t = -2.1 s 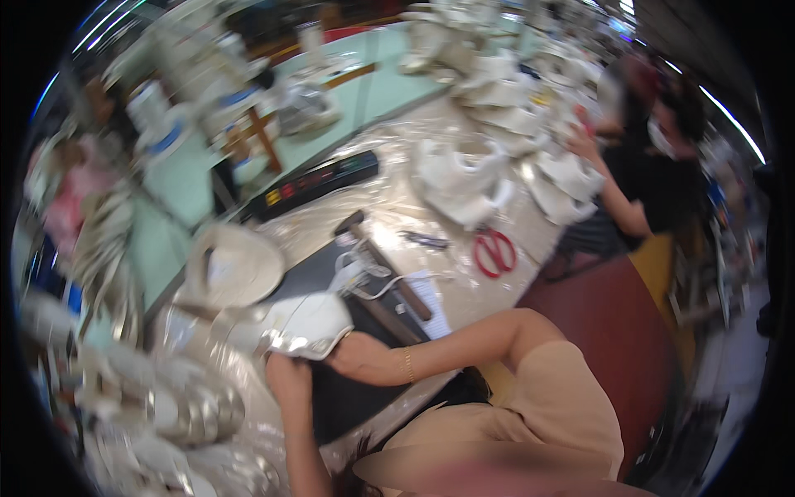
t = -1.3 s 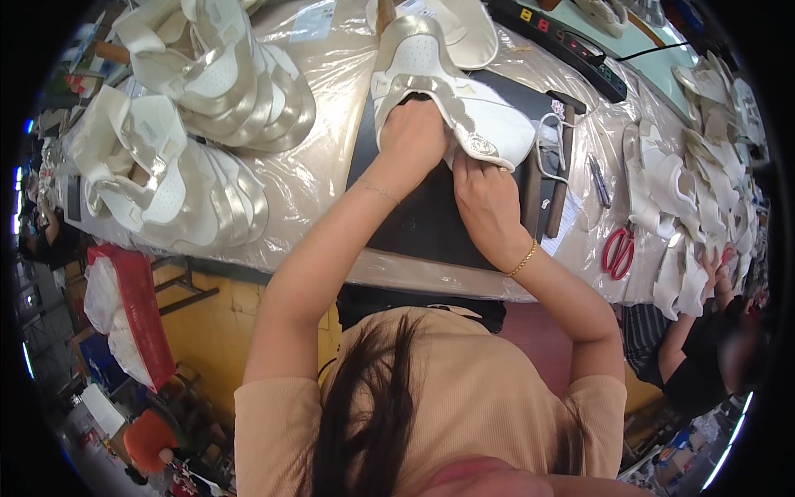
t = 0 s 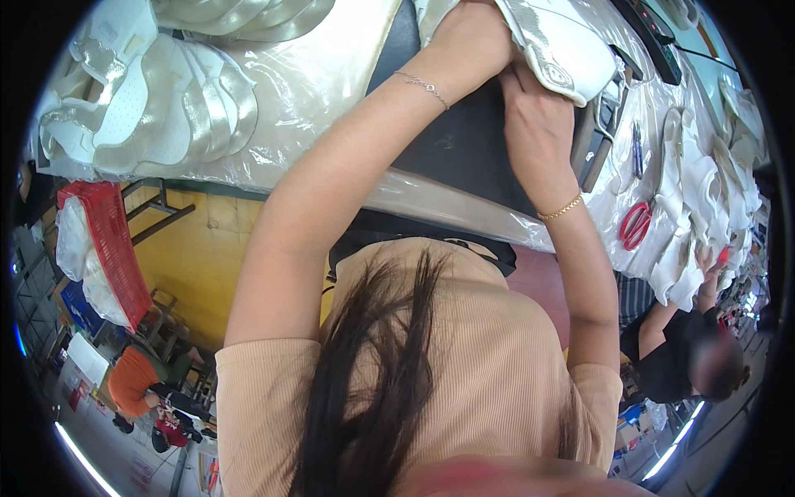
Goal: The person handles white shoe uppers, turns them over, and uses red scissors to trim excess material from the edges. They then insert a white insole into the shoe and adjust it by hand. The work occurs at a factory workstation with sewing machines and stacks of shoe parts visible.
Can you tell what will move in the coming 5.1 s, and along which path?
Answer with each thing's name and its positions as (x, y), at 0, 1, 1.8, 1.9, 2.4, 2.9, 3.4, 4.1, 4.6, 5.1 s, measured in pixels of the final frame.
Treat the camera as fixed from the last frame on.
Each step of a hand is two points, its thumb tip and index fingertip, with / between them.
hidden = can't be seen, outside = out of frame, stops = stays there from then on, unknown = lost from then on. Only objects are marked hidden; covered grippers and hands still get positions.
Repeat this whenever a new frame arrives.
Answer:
white and gold shoe upper: (540, 43) (516, 42) (445, 21) (445, 15) (444, 14) (437, 26) (426, 44) (415, 38) (433, 30) (424, 38)
left hand: (513, 32)/(521, 18) (489, 30)/(497, 10) (452, 56)/(451, 27) (457, 50)/(457, 16) (461, 40)/(456, 9) (447, 51)/(442, 19) (436, 70)/(429, 45) (406, 79)/(417, 53) (448, 57)/(442, 30) (438, 63)/(439, 41)
right hand: (517, 88)/(510, 64) (503, 91)/(501, 73) (471, 72)/(469, 34) (471, 68)/(472, 32) (475, 64)/(470, 34) (459, 74)/(454, 47) (455, 84)/(447, 52) (437, 90)/(434, 61) (461, 83)/(457, 56) (459, 86)/(450, 53)

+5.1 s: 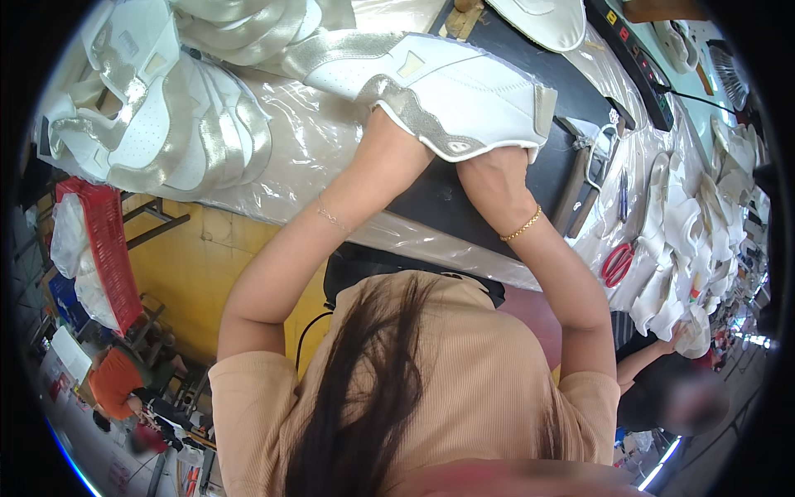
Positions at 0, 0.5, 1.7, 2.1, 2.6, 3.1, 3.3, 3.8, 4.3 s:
white and gold shoe upper: (435, 89) (427, 119) (425, 106) (436, 64) (471, 142) (510, 128) (507, 126) (507, 126) (476, 46)
left hand: (446, 118)/(448, 95) (428, 139)/(425, 105) (406, 144)/(418, 120) (412, 107)/(424, 91) (472, 139)/(469, 122) (437, 142)/(460, 142) (399, 91)/(423, 65) (448, 217)/(454, 175) (453, 176)/(459, 164)
right hand: (462, 137)/(456, 104) (455, 158)/(436, 122) (466, 155)/(450, 119) (456, 123)/(442, 88) (499, 168)/(503, 150) (510, 222)/(518, 201) (598, 170)/(595, 160) (557, 130)/(557, 119) (513, 126)/(504, 113)

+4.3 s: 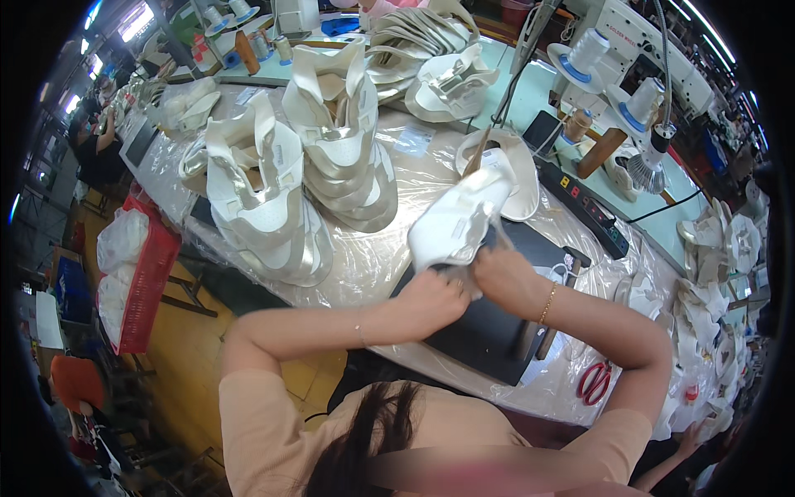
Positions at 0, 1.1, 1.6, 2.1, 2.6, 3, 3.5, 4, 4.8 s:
white and gold shoe upper: (460, 221) (489, 280) (491, 325) (487, 330) (494, 314) (496, 304) (490, 295) (483, 287) (460, 250)
left hand: (444, 306)/(448, 298) (469, 322)/(468, 301) (457, 343)/(461, 312) (461, 342)/(461, 314) (461, 353)/(461, 306) (470, 343)/(478, 302) (466, 328)/(476, 307) (465, 318)/(473, 297) (451, 294)/(450, 270)
right hand: (487, 276)/(483, 268) (481, 291)/(484, 274) (476, 318)/(481, 314) (469, 324)/(478, 315) (478, 299)/(486, 303) (479, 289)/(491, 292) (479, 289)/(491, 290) (474, 307)/(474, 298) (462, 271)/(465, 273)

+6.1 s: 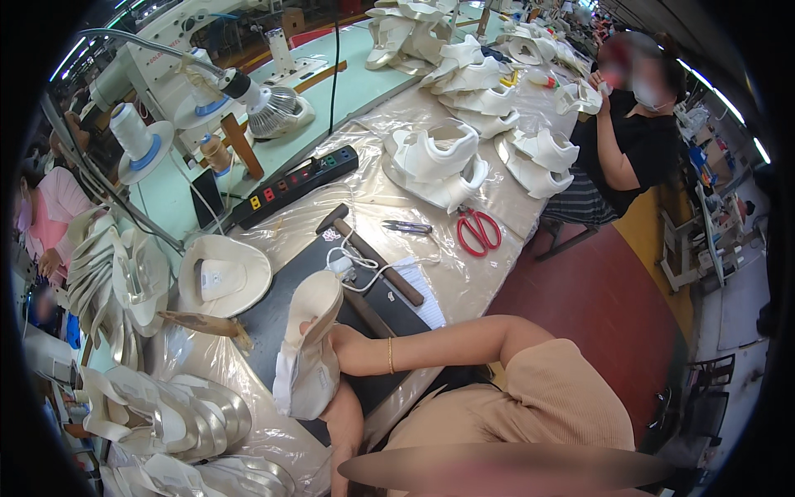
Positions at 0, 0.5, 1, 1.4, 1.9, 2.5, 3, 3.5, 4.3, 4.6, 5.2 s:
white and gold shoe upper: (308, 348) (305, 337) (323, 302) (289, 279) (265, 329) (303, 397) (309, 388) (298, 380) (268, 338) (265, 336) (256, 410)
left hand: (323, 361)/(299, 351) (324, 359)/(304, 340) (366, 343)/(354, 339) (338, 319)/(325, 313) (324, 357)/(322, 356) (317, 424)/(310, 421) (339, 413)/(329, 408) (344, 422)/(330, 412) (247, 390)/(269, 382) (248, 394)/(267, 386) (291, 372)/(295, 353)
right hand: (311, 351)/(306, 346) (312, 346)/(306, 339) (319, 323)/(310, 312) (320, 293)/(299, 279) (305, 343)/(298, 334) (316, 404)/(290, 394) (335, 401)/(329, 393) (330, 404)/(317, 392) (327, 391)/(311, 388) (325, 390)/(314, 388) (348, 404)/(350, 409)

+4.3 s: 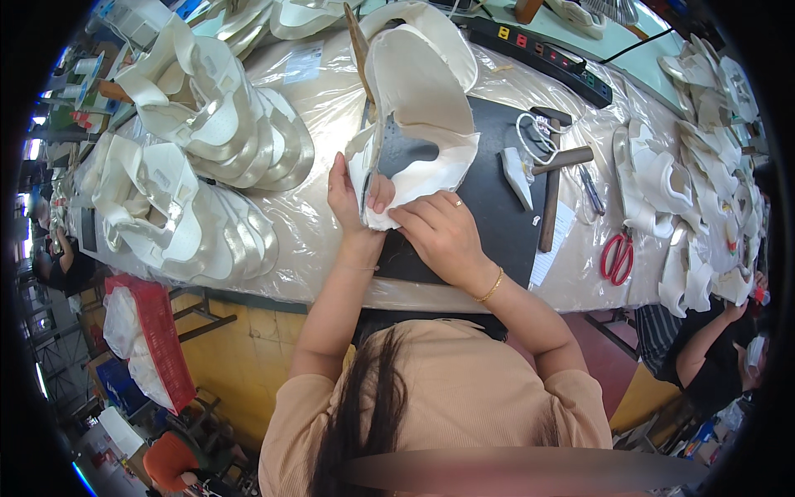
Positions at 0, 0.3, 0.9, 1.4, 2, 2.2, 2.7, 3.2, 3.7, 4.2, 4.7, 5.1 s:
white and gold shoe upper: (412, 134) (411, 130) (329, 182) (380, 286) (380, 304) (395, 305) (408, 306) (414, 291) (412, 303) (412, 306) (365, 188) (374, 165)
left hand: (335, 156)/(368, 170) (331, 160)/(361, 170) (402, 182)/(416, 170) (382, 187)/(392, 189) (399, 212)/(393, 201) (399, 209)/(393, 204) (413, 212)/(412, 206) (412, 207)/(406, 204) (404, 202)/(407, 215) (399, 199)/(401, 207) (301, 207)/(324, 165) (354, 230)/(299, 166)
right hand: (407, 229)/(399, 213) (408, 228)/(403, 216) (423, 263)/(424, 271) (422, 210)/(431, 190) (419, 218)/(431, 217) (417, 217)/(429, 214) (415, 212)/(426, 198) (415, 204)/(425, 194) (406, 225)/(419, 214) (420, 220)/(419, 222) (441, 188)/(439, 191) (530, 184)/(525, 166)

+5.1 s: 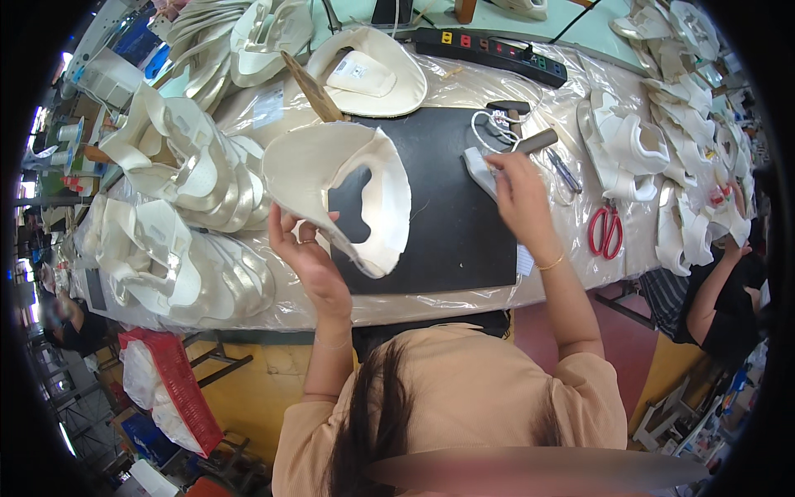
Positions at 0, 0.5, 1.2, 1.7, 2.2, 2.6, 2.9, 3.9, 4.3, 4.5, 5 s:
white and gold shoe upper: (338, 193) (356, 173) (349, 176) (370, 156) (384, 155) (382, 161) (370, 176) (370, 195) (364, 224) (360, 235) (335, 285)
hammer with white-wrapped head: (507, 159) (493, 168) (438, 157) (403, 181) (406, 177) (411, 167) (399, 178) (392, 197) (388, 219) (386, 230) (370, 242)
left hand: (327, 254)/(275, 205) (339, 211)/(313, 143) (351, 227)/(333, 156) (353, 193)/(348, 128) (370, 207)/(365, 136) (377, 219)/(360, 150) (376, 237)/(335, 181) (379, 260)/(335, 234) (380, 282)/(353, 272) (380, 289)/(361, 269) (364, 296)/(353, 278)
right hand: (497, 178)/(488, 163) (485, 174)/(485, 152) (415, 178)/(417, 159) (407, 180)/(414, 166) (413, 184)/(419, 175) (417, 176)/(422, 167) (406, 184)/(412, 175) (399, 209)/(404, 198) (402, 230)/(399, 216) (394, 243)/(394, 232) (374, 253)/(376, 239)

